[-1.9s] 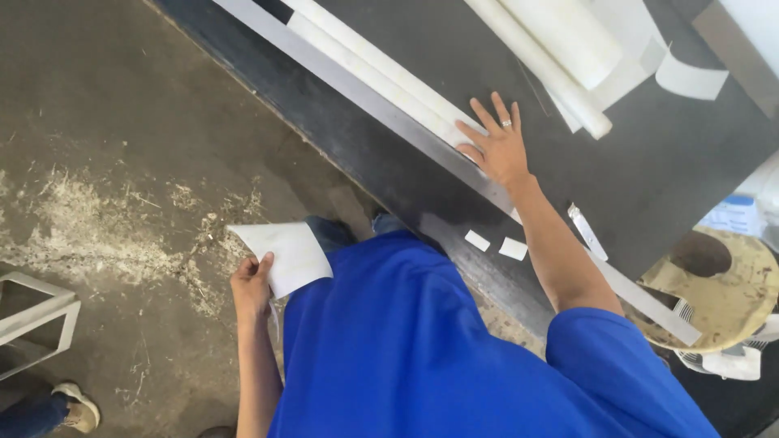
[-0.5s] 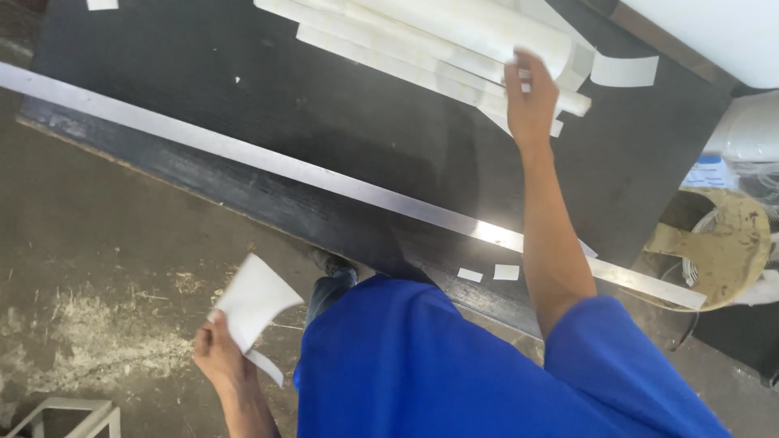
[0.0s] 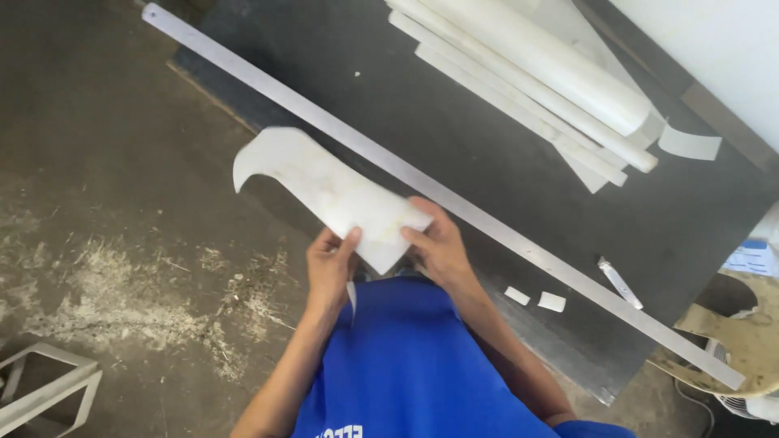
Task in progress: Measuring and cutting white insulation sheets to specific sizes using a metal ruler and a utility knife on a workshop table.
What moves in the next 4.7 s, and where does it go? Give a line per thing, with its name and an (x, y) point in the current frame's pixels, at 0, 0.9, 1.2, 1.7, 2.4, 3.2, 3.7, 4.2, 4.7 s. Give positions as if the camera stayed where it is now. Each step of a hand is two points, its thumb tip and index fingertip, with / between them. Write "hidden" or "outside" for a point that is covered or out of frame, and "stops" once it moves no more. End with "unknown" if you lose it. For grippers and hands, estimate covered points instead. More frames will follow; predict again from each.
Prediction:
curled white insulation sheet: (331, 192) (390, 178) (236, 16) outside outside outside hidden hidden hidden
small white template strip: (352, 298) (258, 194) (97, 6) outside outside (296, 251) (459, 350) (641, 367) (765, 273)
left hand: (354, 229)/(352, 242) (262, 135)/(251, 134) outside outside outside (317, 173)/(318, 177) (430, 268)/(428, 270) (553, 292)/(560, 279) (536, 340)/(533, 316)
right hand: (405, 231)/(413, 200) (415, 129)/(428, 91) (326, 57)/(351, 42) outside outside (277, 244)/(293, 242) (450, 342)/(462, 338) (624, 350)/(630, 351) (763, 261)/(745, 251)

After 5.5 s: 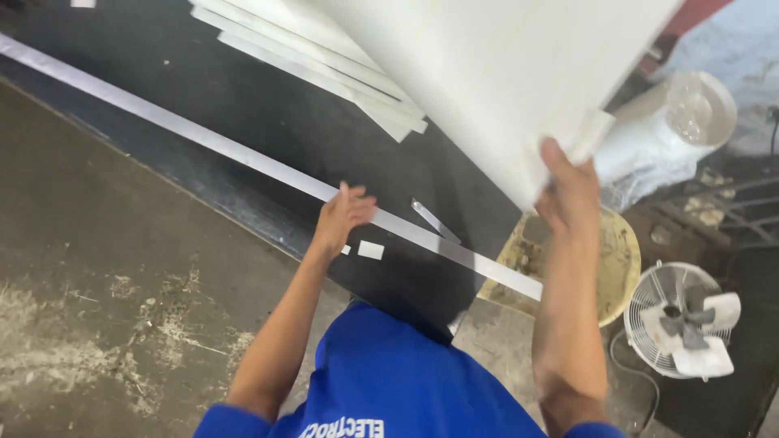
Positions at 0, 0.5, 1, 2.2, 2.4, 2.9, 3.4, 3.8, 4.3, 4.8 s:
long metal ruler: (250, 157) (250, 157) (250, 157) (338, 271) (321, 258) (327, 265) (333, 226) (325, 218) (347, 222) (338, 214)
small white template strip: (587, 140) (564, 230) (471, 249) (547, 427) (560, 436) (603, 421) (595, 349) (571, 336) (552, 328) (508, 190)
large white insulation sheet: (499, 67) (451, 88) (364, 103) (395, 147) (388, 146) (405, 168) stops
left hand: (340, 185)/(362, 188) (233, 81)/(279, 61) (290, 211)/(258, 222) (313, 200)/(288, 180) (308, 195)/(288, 177) (293, 187)/(284, 184) (299, 184)/(280, 173) (313, 210)/(289, 194) (317, 205)/(299, 188) (489, 238)/(456, 192)
right hand: (542, 132)/(562, 122) (520, 214)/(546, 210) (457, 256)/(472, 260) (498, 373)/(504, 379) (512, 385)/(518, 403) (566, 392)/(579, 405) (556, 321)/(560, 321) (546, 325)/(546, 322) (542, 319)/(543, 317) (490, 195)/(487, 191)

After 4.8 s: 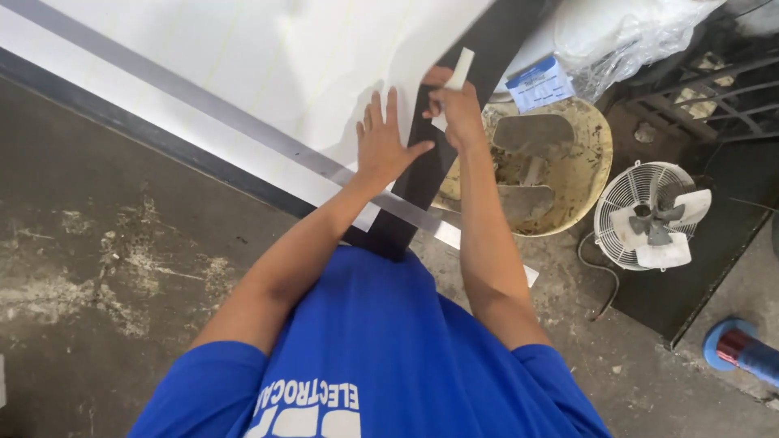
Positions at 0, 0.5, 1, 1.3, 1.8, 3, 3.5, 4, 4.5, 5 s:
long metal ruler: (243, 124) (243, 124) (263, 134) (275, 102) (231, 81) (387, 126) stops
utility knife: hidden hidden (507, 168) (485, 172) (484, 135) (344, 142) (334, 156) (341, 132) (359, 145) (383, 140)
small white template strip: (454, 85) (489, 152) (520, 211) (495, 197) (487, 138) (390, 173) (370, 174) (373, 205) (378, 193) (378, 193)
large white insulation sheet: (268, 61) (309, 65) (343, 216) stops
left hand: (433, 147)/(393, 91) (407, 148)/(388, 123) (366, 179)/(342, 145) (381, 142)/(354, 99) (345, 127)/(302, 111) (362, 191)/(373, 188) (384, 203)/(367, 199) (366, 221)/(360, 218) (360, 206)/(353, 203) (365, 206)/(355, 207)
right hand: (433, 92)/(430, 88) (402, 148)/(406, 131) (500, 195)/(502, 197) (486, 197)/(484, 195) (490, 159)/(495, 155) (369, 161)/(362, 168) (352, 163)/(344, 174) (362, 124)/(362, 141) (386, 157)/(368, 144) (386, 164)/(397, 151)

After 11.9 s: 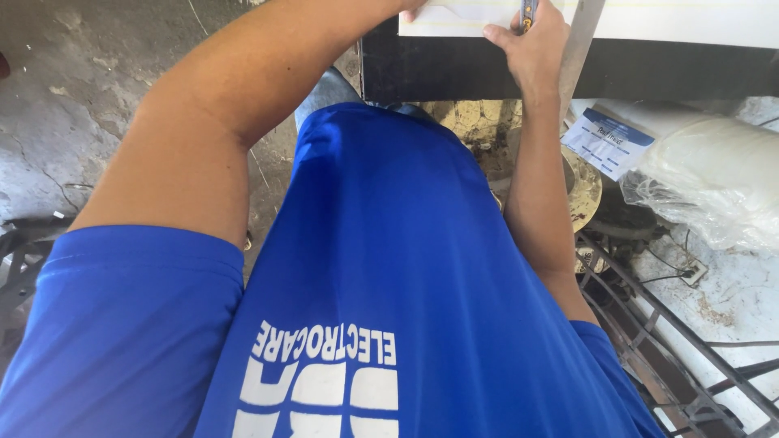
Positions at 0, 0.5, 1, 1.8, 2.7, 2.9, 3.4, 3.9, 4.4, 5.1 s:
utility knife: (528, 12) (527, 20) (541, 65) (488, 66) (487, 55) (487, 52) (484, 67) (496, 75) stops
small white template strip: (441, 28) (439, 30) (436, 31) (434, 35) (434, 30) (435, 29) (432, 29) (392, 16) (434, 36) (436, 36)
right hand: (486, 25)/(518, 29) (483, 28)/(520, 34) (529, 85)/(538, 59) (483, 75)/(485, 92) (479, 68)/(478, 83) (481, 65)/(480, 81) (478, 78)/(477, 93) (496, 75)/(476, 108) (498, 69)/(485, 107) (496, 71)/(497, 107)

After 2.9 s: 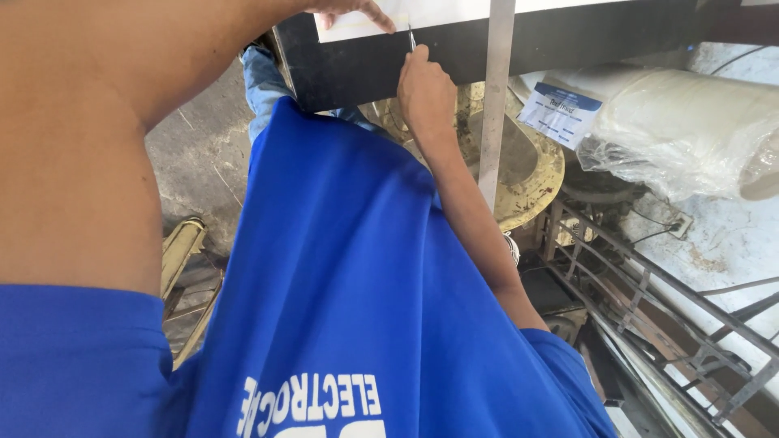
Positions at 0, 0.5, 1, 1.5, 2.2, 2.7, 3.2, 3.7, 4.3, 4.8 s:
utility knife: (413, 43) (413, 57) (422, 62) (423, 58) (425, 57) (434, 27) (435, 16) (422, 63) outside outside
small white template strip: (360, 28) (358, 29) (312, 22) (360, 35) (363, 35) (356, 36) (357, 39) (323, 37) outside outside
left hand: (391, 44)/(383, 13) (393, 37)/outside (371, 41)/(376, 10) (402, 45)/(387, 17) (403, 30)/(384, 26) (403, 25)/(387, 11) (396, 30)/(385, 19) (325, 35)/(327, 8) outside outside
right hand: (409, 56)/(412, 72) (409, 69)/(413, 84) (421, 63)/(411, 98) (422, 57)/(419, 95) (423, 59)/(433, 94) (401, 44)/(430, 53) (402, 39)/(422, 43) (391, 69)/(402, 80) outside outside

